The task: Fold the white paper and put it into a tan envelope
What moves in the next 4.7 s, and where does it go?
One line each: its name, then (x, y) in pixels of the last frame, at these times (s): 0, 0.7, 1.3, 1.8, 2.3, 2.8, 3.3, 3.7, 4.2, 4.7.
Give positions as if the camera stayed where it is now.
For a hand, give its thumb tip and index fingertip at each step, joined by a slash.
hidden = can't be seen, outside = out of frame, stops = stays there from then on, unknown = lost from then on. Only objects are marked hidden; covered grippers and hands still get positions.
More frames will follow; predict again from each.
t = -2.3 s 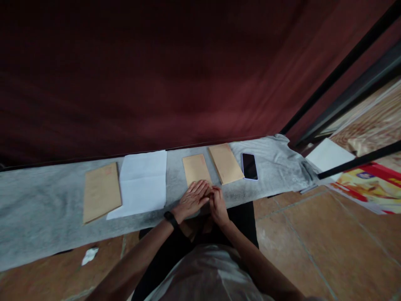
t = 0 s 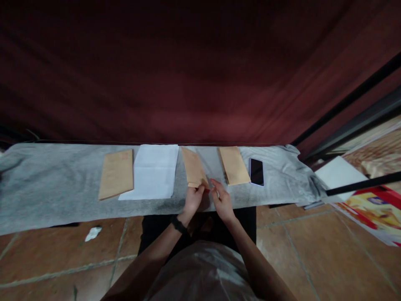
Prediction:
tan envelope: (194, 169) (201, 176) stops
left hand: (203, 186)/(204, 184) (205, 199)/(208, 201) (203, 210)/(203, 195) (208, 194)/(209, 183) (211, 172)/(210, 162) (211, 174)/(211, 165) (209, 194)/(212, 183) (208, 211)/(210, 194) (206, 212)/(207, 193) (196, 212)/(198, 194)
right hand: (212, 190)/(209, 181) (209, 203)/(207, 191) (209, 208)/(207, 195) (211, 207)/(209, 195) (212, 206)/(209, 194) (212, 205)/(209, 194) (212, 206)/(210, 195) (212, 207)/(209, 194) (207, 209)/(206, 195) (215, 205)/(213, 194)

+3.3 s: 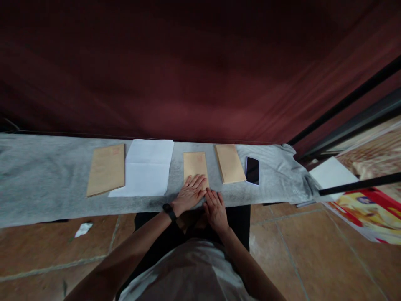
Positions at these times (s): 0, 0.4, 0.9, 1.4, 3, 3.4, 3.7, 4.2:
tan envelope: (195, 173) (195, 171) (195, 172) (196, 173) (227, 157) (233, 164) stops
left hand: (204, 192)/(207, 181) (202, 209)/(204, 192) (200, 210)/(201, 191) (190, 210)/(192, 192) (203, 186)/(202, 183) (201, 193)/(200, 192) (202, 196)/(201, 195) (192, 194)/(192, 191)
right hand: (206, 204)/(204, 193) (206, 205)/(204, 193) (201, 207)/(200, 193) (209, 204)/(208, 192) (231, 176)/(230, 184) (233, 177)/(236, 185) (232, 176)/(232, 183) unknown

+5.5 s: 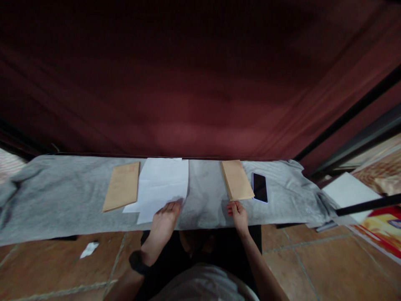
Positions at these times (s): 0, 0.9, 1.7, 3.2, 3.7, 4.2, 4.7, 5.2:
white paper sheet: (164, 188) (203, 189) (204, 189) (201, 191) (200, 190) (205, 190) (204, 186) (206, 165)
left hand: (177, 211)/(181, 207) (207, 215)/(203, 201) (196, 201)/(191, 190) (192, 176)/(190, 168) unknown
right hand: (231, 201)/(228, 205) (221, 197)/(221, 188) (212, 203)/(216, 191) (206, 172)/(211, 165) (207, 182)/(208, 174) (208, 209)/(208, 197) (216, 209)/(216, 196) (228, 169)/(224, 166)

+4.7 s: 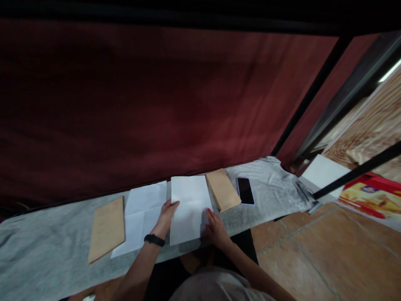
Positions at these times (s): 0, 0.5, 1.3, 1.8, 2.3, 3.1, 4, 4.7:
white paper sheet: (190, 207) (184, 190) (193, 204) (192, 219) (192, 219) (190, 211) (191, 212) (190, 216)
left hand: (182, 202)/(178, 201) (174, 192)/(176, 187) (176, 223)/(186, 214) (170, 231)/(181, 221) (199, 208)/(200, 198) (172, 244)/(185, 229) (178, 243)/(188, 228) (176, 248)/(181, 242)
right hand: (206, 226)/(205, 212) (206, 187)/(204, 183) (206, 226)/(200, 218) (217, 234)/(205, 229) (215, 237)/(202, 229) (213, 231)/(201, 222) (197, 204)/(195, 196) (215, 230)/(208, 228)

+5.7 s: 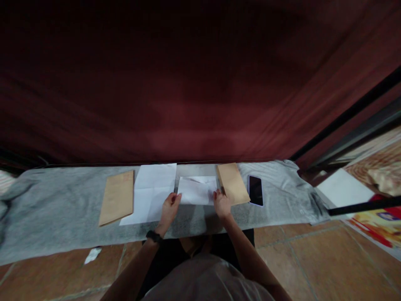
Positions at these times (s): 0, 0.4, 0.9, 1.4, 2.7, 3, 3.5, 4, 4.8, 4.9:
left hand: (180, 195)/(179, 200) (180, 193)/(180, 197) (181, 193)/(180, 195) (183, 193)/(181, 187) (193, 196)/(191, 185) (196, 194)/(194, 184) (199, 189)/(197, 179) (194, 196)/(194, 186) (196, 205)/(200, 194) (197, 204)/(198, 193)
right hand: (215, 193)/(217, 193) (215, 188)/(217, 185) (202, 194)/(203, 184) (199, 197)/(200, 187) (201, 187)/(202, 178) (204, 188)/(206, 179) (204, 189)/(206, 179) (204, 189)/(206, 179) (197, 199)/(198, 189) (200, 199)/(200, 188)

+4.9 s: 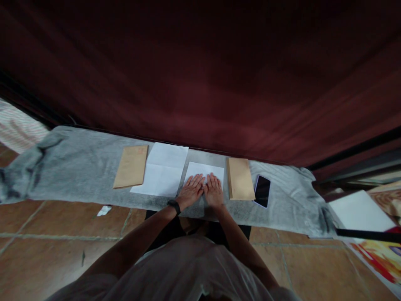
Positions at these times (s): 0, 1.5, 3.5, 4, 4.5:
left hand: (201, 190)/(205, 180) (197, 190)/(196, 179) (193, 182)/(190, 179) (189, 176)/(190, 174) (195, 187)/(193, 179)
right hand: (205, 186)/(208, 176) (211, 198)/(214, 187) (213, 199)/(217, 187) (215, 183)/(210, 180) (217, 190)/(217, 182)

